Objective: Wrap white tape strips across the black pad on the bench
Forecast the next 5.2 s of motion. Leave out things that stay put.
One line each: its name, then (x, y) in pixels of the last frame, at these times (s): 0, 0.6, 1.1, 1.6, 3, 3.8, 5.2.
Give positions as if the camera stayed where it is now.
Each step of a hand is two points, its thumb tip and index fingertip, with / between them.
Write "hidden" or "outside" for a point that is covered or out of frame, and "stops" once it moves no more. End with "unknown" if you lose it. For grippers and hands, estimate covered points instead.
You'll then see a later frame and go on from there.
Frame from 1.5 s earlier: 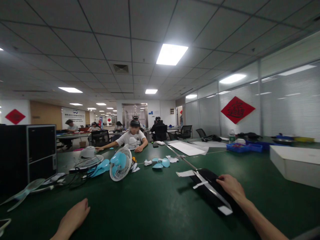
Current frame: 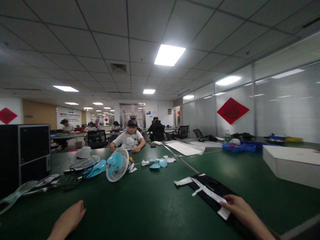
black pad: (214, 193) (214, 193) (214, 193) (213, 192) (139, 216) stops
joined white tape strips: (205, 189) (188, 169) (181, 190) (181, 193) (181, 193) (181, 193) (151, 183)
left hand: (83, 208)/(82, 213) (82, 208)/(82, 214) (83, 209)/(83, 213) (84, 209)/(83, 213) (84, 209)/(82, 213) (84, 210)/(82, 213) (100, 192)/(99, 199)
right hand: (221, 200)/(221, 201) (201, 176)/(201, 182) (193, 195)/(188, 198) (210, 179)/(211, 178) (137, 199)/(137, 196) (150, 195)/(148, 188) (172, 188)/(171, 191)

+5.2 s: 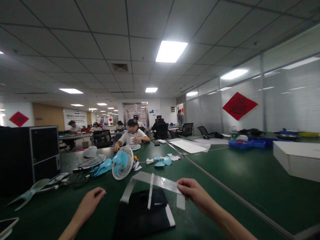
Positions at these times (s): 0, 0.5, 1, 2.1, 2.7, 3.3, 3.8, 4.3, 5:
joined white tape strips: (156, 181) (145, 204) (146, 214) (145, 215) (145, 215) (146, 215) (142, 217) (144, 214) (145, 216)
left hand: (107, 190)/(106, 196) (128, 202)/(126, 213) (131, 216)/(122, 223) (131, 217)/(123, 222) (127, 218)/(122, 223) (126, 221)/(136, 222) (127, 220)/(135, 223) (126, 220)/(135, 221) (124, 221)/(133, 220)
right hand: (178, 186)/(176, 189) (169, 204)/(167, 205) (168, 208)/(165, 206) (167, 209)/(164, 207) (168, 208)/(164, 208) (163, 211)/(157, 213) (145, 230)/(144, 229) outside/(143, 236) (156, 215)/(150, 217)

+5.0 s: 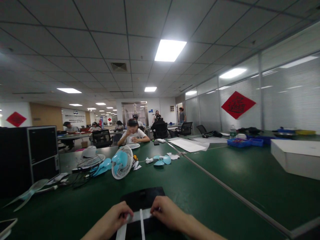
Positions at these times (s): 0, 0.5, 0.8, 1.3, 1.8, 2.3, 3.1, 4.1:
black pad: (143, 212) (143, 212) (143, 212) (143, 212) (143, 212) (144, 212) (190, 181) (214, 190)
joined white tape strips: (145, 214) (145, 214) (145, 214) (145, 213) (145, 213) (145, 213) (185, 177) (206, 185)
left hand: (124, 220)/(133, 218) (121, 223)/(130, 218) (121, 224)/(129, 217) (120, 223)/(128, 217) (118, 214)/(120, 217) (97, 204)/(96, 208) (94, 203)/(93, 208) (94, 201)/(93, 207)
right hand: (156, 213)/(150, 215) (166, 210)/(159, 213) (167, 209)/(160, 212) (166, 210)/(160, 211) (163, 197)/(160, 198) (144, 198)/(142, 193) (190, 169)/(189, 170) (215, 177)/(216, 180)

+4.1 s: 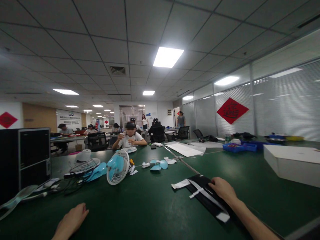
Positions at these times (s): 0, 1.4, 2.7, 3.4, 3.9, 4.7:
black pad: (210, 195) (211, 196) (209, 194) (214, 181) (171, 197) (135, 226)
joined white tape strips: (202, 191) (197, 182) (178, 191) stops
left hand: (86, 209)/(84, 216) (86, 209)/(85, 215) (86, 209)/(86, 216) (86, 210)/(86, 215) (86, 210)/(86, 214) (107, 209)/(106, 209)
right hand: (211, 183)/(212, 186) (211, 184)/(207, 177) (211, 181)/(211, 181) (222, 171)/(223, 172) (172, 179)/(170, 178) (134, 209)/(133, 205)

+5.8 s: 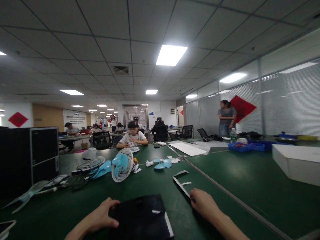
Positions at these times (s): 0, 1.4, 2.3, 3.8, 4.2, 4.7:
joined white tape strips: (185, 191) (139, 193) (141, 226) stops
left hand: (116, 226)/(120, 204) (118, 187)/(119, 196) (117, 237)/(117, 236) (124, 232)/(135, 234) (131, 234)/(138, 235) (133, 232)/(139, 233)
right hand: (194, 199)/(191, 201) (161, 196)/(157, 194) (165, 217)/(164, 215) (166, 223)/(163, 217) (152, 229)/(144, 232) outside

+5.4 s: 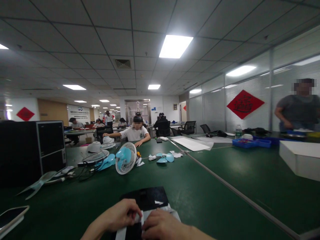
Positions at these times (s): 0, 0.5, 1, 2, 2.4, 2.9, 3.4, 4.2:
black pad: (145, 213) (145, 213) (145, 213) (145, 213) (145, 214) (171, 191) (215, 187) (223, 192)
joined white tape strips: (145, 215) (146, 215) (145, 215) (146, 215) (146, 215) (166, 184) (211, 180) (214, 186)
left hand: (131, 224)/(141, 220) (128, 223)/(135, 222) (125, 225)/(131, 222) (108, 202)/(107, 202) (96, 197)/(96, 199) stops
right hand: outside (158, 210)/(152, 213) (166, 213)/(159, 213) (156, 199)/(151, 194) (144, 198)/(142, 193) (171, 173)/(170, 172) (222, 176)/(222, 178) unknown

